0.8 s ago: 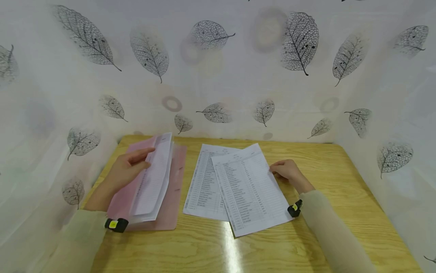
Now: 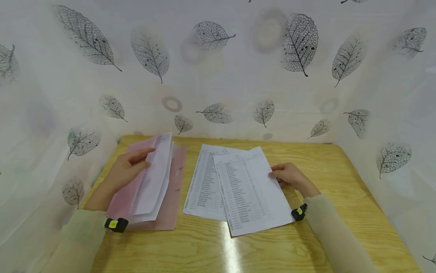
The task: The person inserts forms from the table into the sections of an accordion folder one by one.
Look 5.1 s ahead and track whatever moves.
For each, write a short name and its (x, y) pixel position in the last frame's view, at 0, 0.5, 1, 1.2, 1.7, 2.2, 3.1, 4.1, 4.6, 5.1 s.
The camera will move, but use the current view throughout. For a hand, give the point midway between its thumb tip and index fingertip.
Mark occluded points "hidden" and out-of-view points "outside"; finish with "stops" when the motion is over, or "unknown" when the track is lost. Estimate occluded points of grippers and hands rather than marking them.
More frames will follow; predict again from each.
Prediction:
printed paper form: (250, 190) (249, 189) (248, 188) (247, 185) (240, 180) (231, 176) (210, 173) (198, 174) (193, 175) (187, 178)
right hand: (269, 172) (267, 174) (265, 174) (265, 172) (261, 168) (253, 165) (235, 162) (223, 161) (217, 163) (208, 165)

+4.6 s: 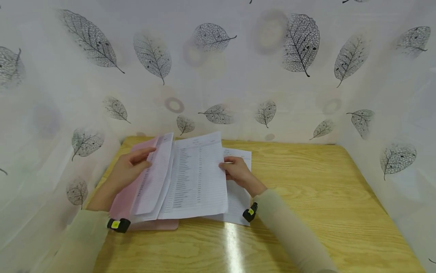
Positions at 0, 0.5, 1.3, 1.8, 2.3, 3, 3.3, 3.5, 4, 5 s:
printed paper form: (195, 176) (189, 179) (184, 180) (180, 181) (178, 182) (177, 182) (176, 182) (176, 182) (172, 181) (171, 184)
right hand: (219, 163) (210, 165) (199, 168) (192, 169) (186, 171) (183, 174) (183, 177) (182, 181) (177, 180) (185, 174)

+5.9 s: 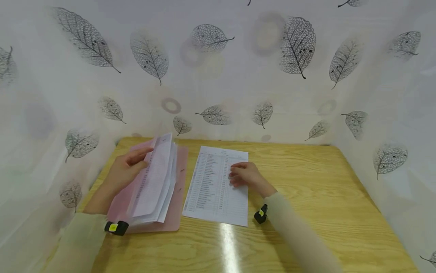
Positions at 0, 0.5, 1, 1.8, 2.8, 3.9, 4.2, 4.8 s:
printed paper form: (219, 184) (219, 184) (219, 184) (220, 183) (223, 184) (220, 175) (215, 175) (212, 173)
right hand: (231, 169) (247, 167) (248, 169) (246, 168) (247, 164) (243, 159) (238, 159) (237, 159)

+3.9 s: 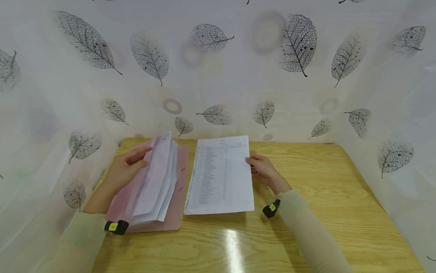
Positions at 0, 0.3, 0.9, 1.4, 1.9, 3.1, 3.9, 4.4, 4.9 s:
printed paper form: (221, 175) (216, 175) (213, 173) (216, 176) (210, 177) (211, 166) (211, 167) (214, 172) (213, 174)
right hand: (245, 158) (240, 159) (238, 159) (240, 161) (234, 161) (235, 151) (236, 153) (238, 160) (237, 160)

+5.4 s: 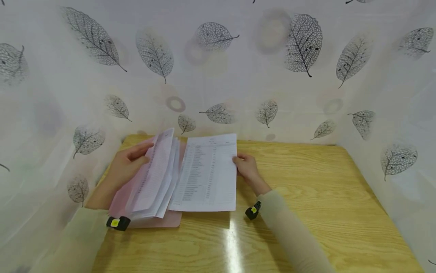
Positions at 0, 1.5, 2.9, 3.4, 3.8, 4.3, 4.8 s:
printed paper form: (207, 174) (188, 182) (182, 181) (183, 179) (180, 182) stops
right hand: (233, 157) (203, 164) (191, 163) (194, 161) (189, 163) (184, 164) (185, 172)

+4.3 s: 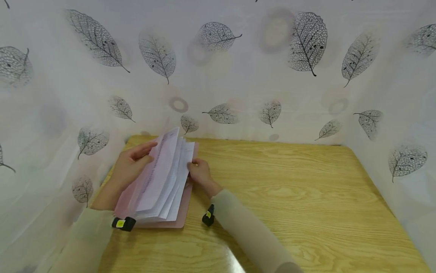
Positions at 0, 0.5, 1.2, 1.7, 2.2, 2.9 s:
left hand: (154, 149) (152, 148) (152, 148) (153, 148) (163, 155) (188, 171)
right hand: (187, 164) (187, 172) (184, 174) (183, 175) (195, 171) (229, 158)

